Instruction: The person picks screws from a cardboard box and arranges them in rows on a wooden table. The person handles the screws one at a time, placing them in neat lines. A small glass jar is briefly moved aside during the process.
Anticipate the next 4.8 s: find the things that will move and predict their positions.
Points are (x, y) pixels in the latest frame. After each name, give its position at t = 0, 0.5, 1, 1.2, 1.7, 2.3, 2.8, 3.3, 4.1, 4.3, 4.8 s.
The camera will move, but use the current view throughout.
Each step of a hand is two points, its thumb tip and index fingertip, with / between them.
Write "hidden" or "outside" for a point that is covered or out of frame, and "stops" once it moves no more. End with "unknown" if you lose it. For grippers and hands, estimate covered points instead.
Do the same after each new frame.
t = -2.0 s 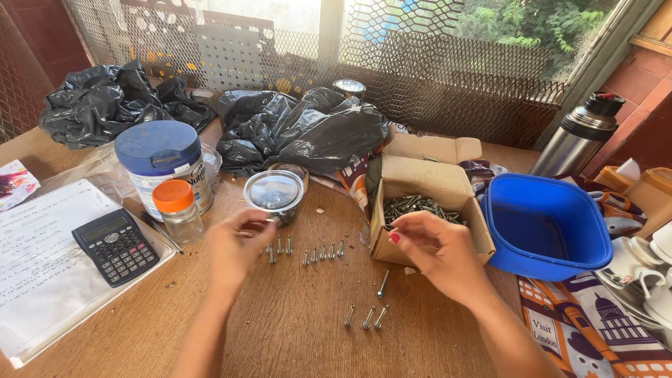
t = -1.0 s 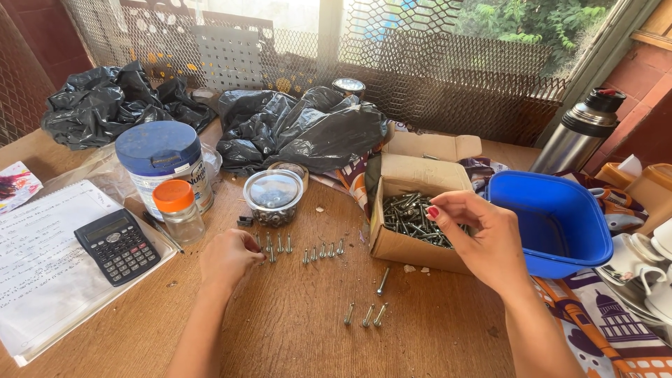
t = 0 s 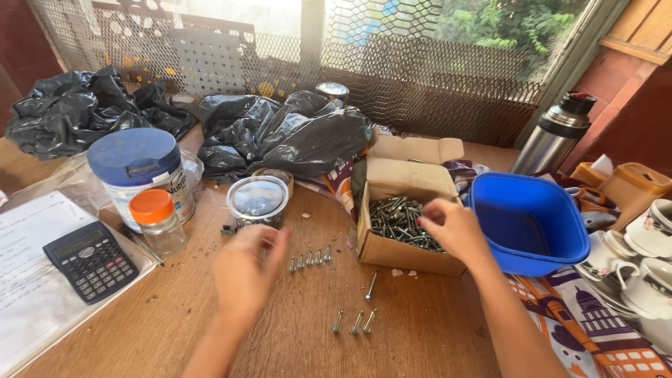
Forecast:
silver screw: hidden hidden (401, 229) (377, 269) (356, 305) stops
silver screw: (371, 287) (371, 287) (371, 287) (371, 287) (370, 289) (370, 292) (368, 284) (378, 314) stops
left hand: (287, 232)/(282, 244) (328, 264)/(320, 270) (326, 261)/(321, 261) (328, 265)/(324, 264) (331, 269)/(326, 268) (335, 272)/(327, 272) (337, 277)/(331, 280) (333, 316)/(344, 279) (341, 293)/(343, 267) (338, 276)/(331, 264) (336, 280)/(329, 270)
right hand: (420, 221)/(422, 215) (421, 232)/(418, 234) (409, 221)/(408, 224) (384, 265)/(380, 260) (364, 297)/(361, 302) (384, 286)/(376, 292) (375, 291)/(378, 286) (383, 317)/(385, 320) (409, 279)/(402, 273) (414, 229)/(409, 225) (400, 223)/(418, 224)

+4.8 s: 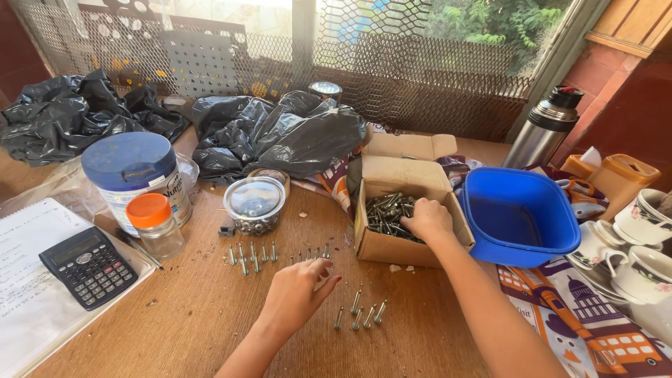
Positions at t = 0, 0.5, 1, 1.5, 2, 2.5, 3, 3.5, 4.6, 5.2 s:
silver screw: hidden (400, 200) (362, 261) (343, 270) (343, 302) stops
silver screw: hidden hidden hidden hidden hidden hidden hidden (399, 219) (321, 255) (263, 235)
left hand: (339, 278)/(332, 269) (344, 275)/(345, 271) (352, 276)/(354, 264) (343, 271)/(344, 261) (348, 298)/(349, 293) (348, 305)/(349, 294) (340, 305)/(346, 292) (332, 280)/(338, 263) (317, 260)/(321, 249) (261, 234)/(257, 225)
right hand: (402, 219)/(419, 219) (407, 215)/(402, 215) (370, 275)/(367, 269) (378, 260)/(373, 255) (414, 220)/(414, 215) (413, 233)/(413, 227) (406, 228)/(401, 225) (407, 216)/(407, 209) (362, 263)/(357, 257) (368, 261)/(362, 256)

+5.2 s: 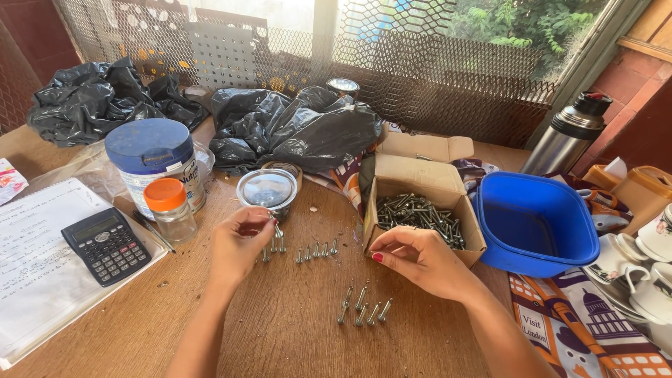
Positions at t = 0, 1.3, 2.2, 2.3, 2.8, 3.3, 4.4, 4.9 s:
silver screw: (276, 227) (275, 254) hidden hidden hidden hidden (271, 255) (271, 255)
silver screw: hidden hidden hidden (432, 216) (346, 251) (333, 277) (333, 305) (333, 303)
left hand: (274, 226)/(271, 217) (275, 250)/(275, 250) (299, 234)/(301, 231) (309, 243)/(311, 239) (339, 263)/(342, 252) (328, 284)/(337, 275) (335, 310)/(334, 302) (334, 270)/(334, 262)
right hand: (378, 259)/(372, 254) (421, 222)/(417, 214) (436, 220)/(429, 216) (433, 213)/(431, 207) (371, 263)/(366, 260) (396, 242)/(389, 230) (425, 237)/(420, 234) (428, 234)/(427, 237)

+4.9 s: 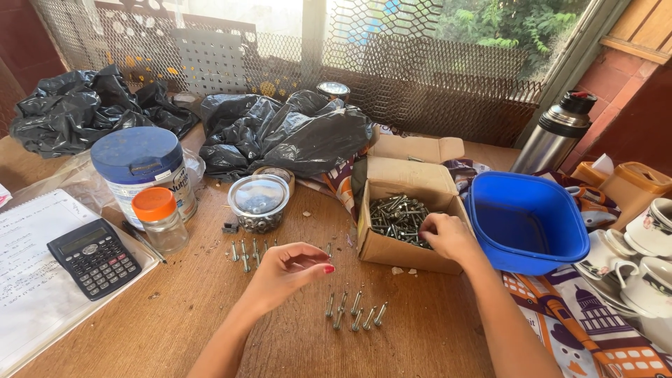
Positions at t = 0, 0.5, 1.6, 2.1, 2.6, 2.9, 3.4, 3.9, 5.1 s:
silver screw: hidden (376, 250) (284, 240) (231, 260) stops
left hand: (331, 272)/(331, 264) (338, 269)/(342, 264) (283, 234)/(283, 231) (230, 244)/(229, 248) (224, 256)/(229, 257) (233, 249)/(219, 247) (337, 268)/(335, 267) (341, 278)/(337, 272) (361, 283)/(361, 274)
right hand: (423, 233)/(422, 236) (391, 246)/(386, 243) (377, 256)/(371, 249) (384, 250)/(378, 242) (400, 232)/(393, 223) (412, 215)/(411, 205) (410, 231)/(410, 221) (416, 244)/(409, 239) (362, 269)/(354, 265)

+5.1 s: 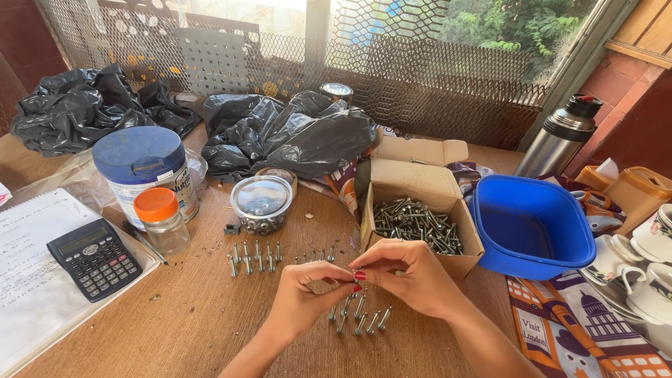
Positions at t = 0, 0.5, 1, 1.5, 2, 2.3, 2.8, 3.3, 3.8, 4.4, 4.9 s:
silver screw: (355, 279) (315, 308) (322, 330) stops
silver screw: hidden hidden hidden hidden hidden hidden hidden hidden (378, 241) (333, 261) (288, 264)
left hand: (357, 289)/(358, 280) (312, 309)/(317, 310) (318, 335)/(319, 329) (313, 336)/(317, 325) (309, 267)/(313, 254) (317, 262)/(319, 253) (326, 273)/(325, 268) (326, 272)/(325, 266) (333, 270)/(337, 257) (331, 272)/(337, 263) (290, 270)/(291, 262)
right hand: (358, 275)/(350, 270) (402, 242)/(395, 233) (421, 217)/(416, 214) (422, 213)/(422, 212) (411, 232)/(411, 227) (408, 241)/(406, 229) (409, 241)/(405, 238) (420, 221)/(414, 223) (392, 231)/(382, 232) (355, 269)/(347, 264) (386, 245)/(379, 241)

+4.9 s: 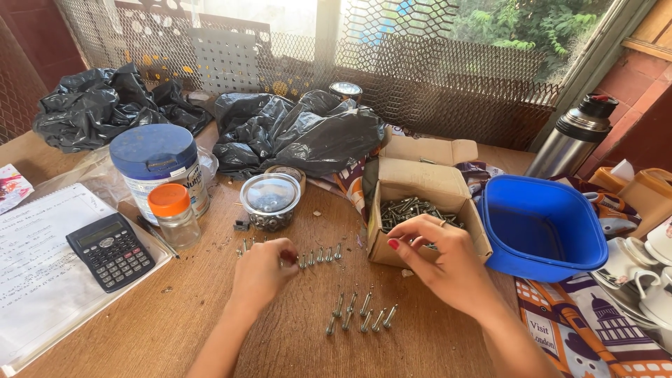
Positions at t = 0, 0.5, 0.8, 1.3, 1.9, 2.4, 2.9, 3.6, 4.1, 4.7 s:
silver screw: (296, 262) (301, 270) (301, 270) (300, 271) hidden hidden hidden hidden hidden (312, 274)
silver screw: hidden hidden hidden hidden hidden (422, 218) (372, 263) (360, 274) (354, 263) (326, 240)
left hand: (298, 268)/(299, 260) (300, 276)/(298, 272) (298, 276)/(298, 272) (301, 274)/(297, 269) (316, 248)/(305, 258) (326, 254)/(317, 259) (357, 278)/(353, 268) (357, 286)/(360, 282) (355, 282)/(356, 273) (327, 259)/(329, 244)
right hand: (394, 245)/(387, 241) (417, 226)/(413, 224) (420, 222)/(415, 222) (426, 228)/(425, 227) (421, 248)/(420, 247) (423, 217)/(423, 223) (391, 261)/(370, 259) (367, 268)/(363, 268) (378, 258)/(375, 257) (383, 259)/(380, 257)

